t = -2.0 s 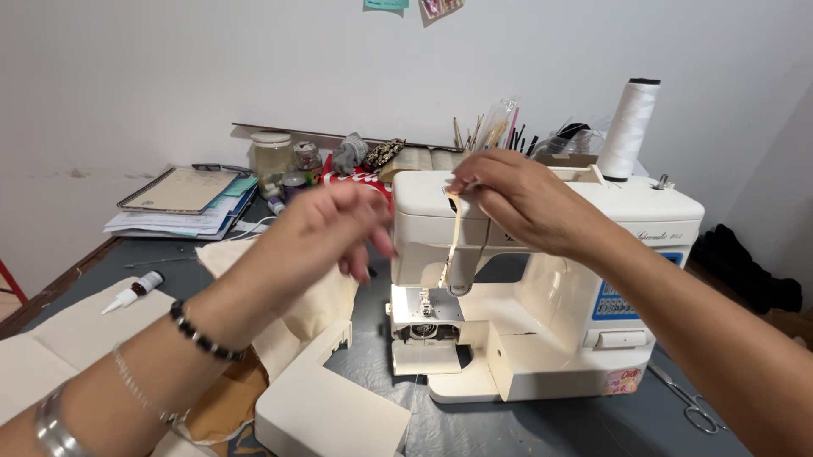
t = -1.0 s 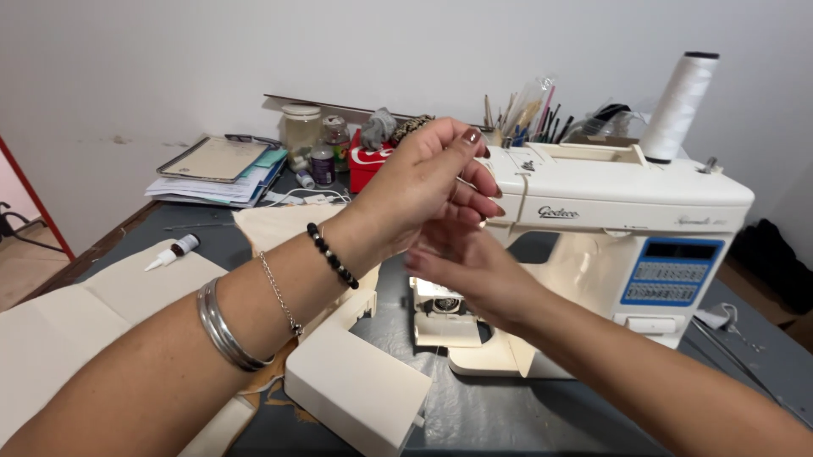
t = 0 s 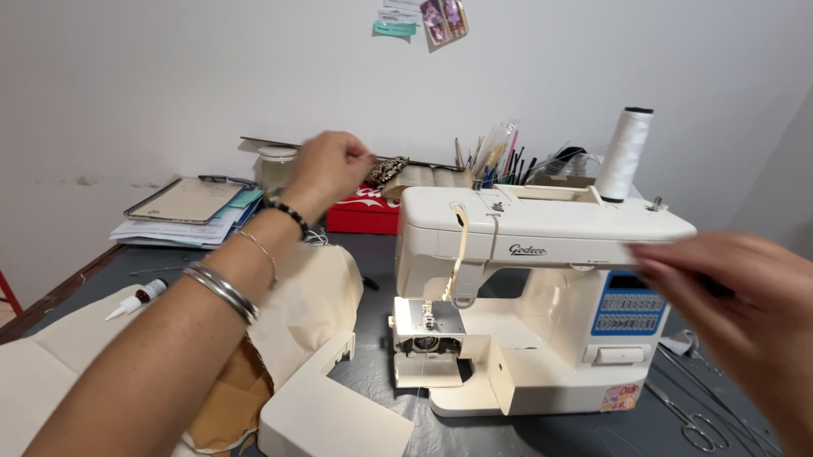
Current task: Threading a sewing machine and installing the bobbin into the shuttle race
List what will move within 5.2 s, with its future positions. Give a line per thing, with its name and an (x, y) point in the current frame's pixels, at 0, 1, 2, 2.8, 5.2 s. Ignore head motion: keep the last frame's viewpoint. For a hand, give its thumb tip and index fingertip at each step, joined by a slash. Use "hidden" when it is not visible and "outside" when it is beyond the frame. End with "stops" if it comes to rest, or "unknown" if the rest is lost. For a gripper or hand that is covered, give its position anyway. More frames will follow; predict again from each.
white sewing thread: (495, 206) (457, 174) (469, 197) (507, 185) (468, 300)
left hand: (364, 153)/(371, 158) (417, 164)/(421, 166) (502, 255)/(486, 216) (487, 262)/(495, 212) (467, 316)/(477, 338)
right hand: (651, 272)/(644, 250) (493, 203)/(487, 205) (457, 199)/(453, 208) (538, 154)/(517, 159) unknown

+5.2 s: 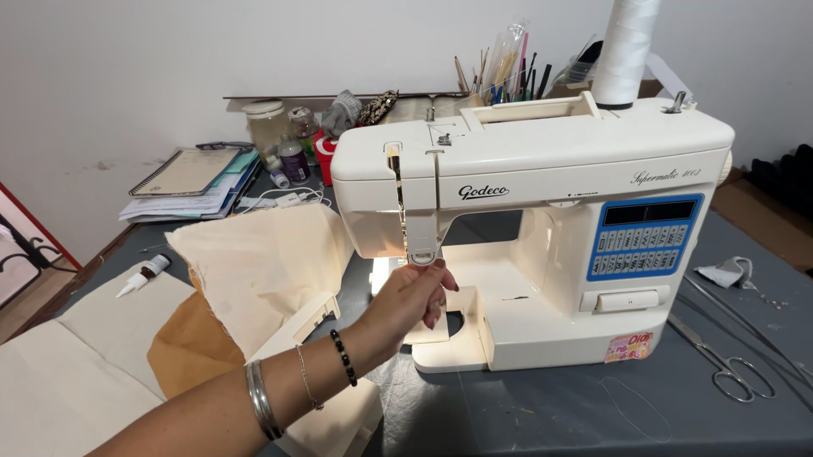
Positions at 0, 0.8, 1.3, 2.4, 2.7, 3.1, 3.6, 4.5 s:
white sewing thread: (438, 248) (375, 187) (409, 127) (346, 281) (413, 372) (419, 275) (429, 267) (440, 365)
left hand: (437, 266)/(452, 287) (366, 186)/(346, 196) (407, 113)/(380, 130) (316, 329)/(296, 353) (418, 414)/(419, 415) (373, 284)/(381, 297) (364, 272)/(378, 282) (415, 340)/(425, 339)

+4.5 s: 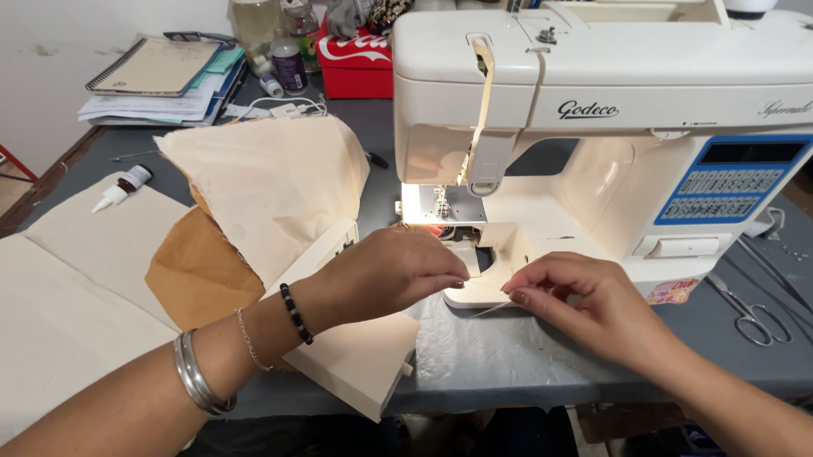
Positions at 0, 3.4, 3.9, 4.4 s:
white sewing thread: (485, 308) (434, 213) stops
left hand: (461, 282)/(468, 281) (427, 218)/(410, 236) (419, 216)/(410, 234) (420, 214)/(410, 232)

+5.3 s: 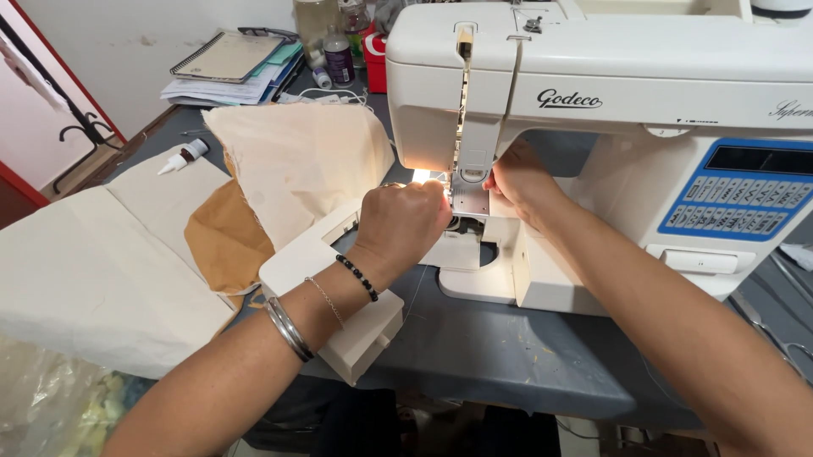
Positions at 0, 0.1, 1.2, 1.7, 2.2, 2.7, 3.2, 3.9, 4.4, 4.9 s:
right hand: (494, 150)/(478, 164) (497, 150)/(481, 167) (502, 161)/(487, 179) (502, 162)/(486, 177) (501, 159)/(485, 175) (503, 162)/(485, 176) (501, 160)/(482, 173) (503, 161)/(483, 174) (493, 162)/(481, 183) (467, 190)/(471, 194)

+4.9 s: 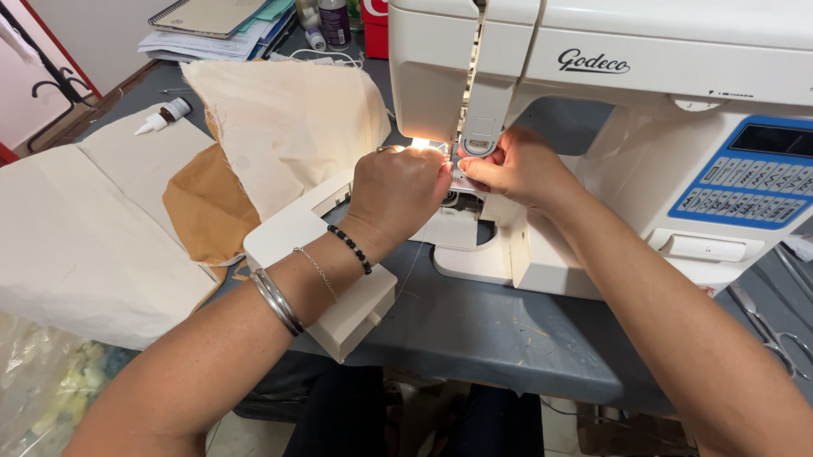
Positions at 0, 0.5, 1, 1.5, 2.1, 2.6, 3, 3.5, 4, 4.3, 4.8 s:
white sewing thread: (453, 166) (452, 162) (447, 160) (444, 162) (444, 162) (477, 154) (481, 163) (497, 164) (456, 186) (439, 180) (460, 164)
left hand: (439, 165)/(424, 184) (443, 167)/(433, 178) (437, 179)/(434, 176) (425, 195)/(419, 179) (434, 190)/(438, 168) (397, 175)/(399, 157) (403, 171)/(404, 155) (365, 164)/(376, 163) (346, 158)/(356, 158) (350, 158)/(335, 173) (352, 162)/(348, 169)
right hand: (470, 167)/(475, 172) (456, 167)/(459, 167) (437, 171)/(448, 162) (439, 163)/(454, 154) (441, 167)/(451, 158) (544, 120)/(543, 116) (521, 136)/(537, 162) (499, 134)/(503, 136) (470, 194)/(469, 185) (464, 187)/(449, 184) (449, 115)/(464, 114)

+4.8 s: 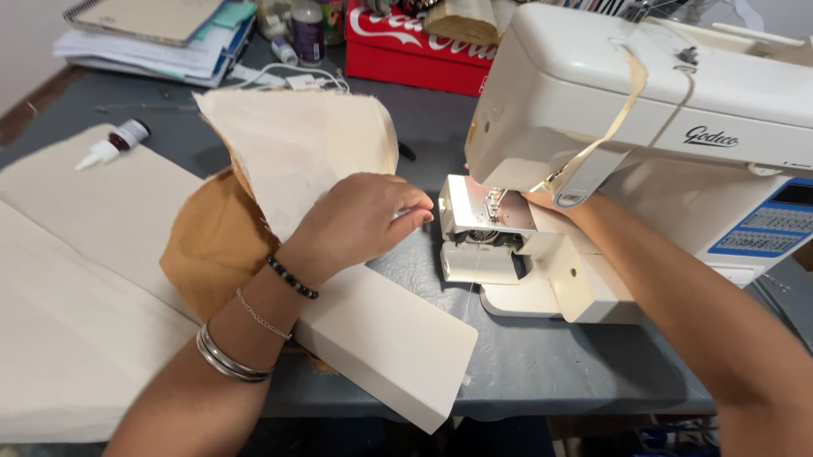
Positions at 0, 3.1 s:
white sewing machine extension table: (384, 340) outside
white hinged bobbin cover: (479, 264) (472, 240)
left hand: (425, 215)/(413, 220) outside
right hand: (488, 156)/(499, 154) (481, 250)/(491, 246)

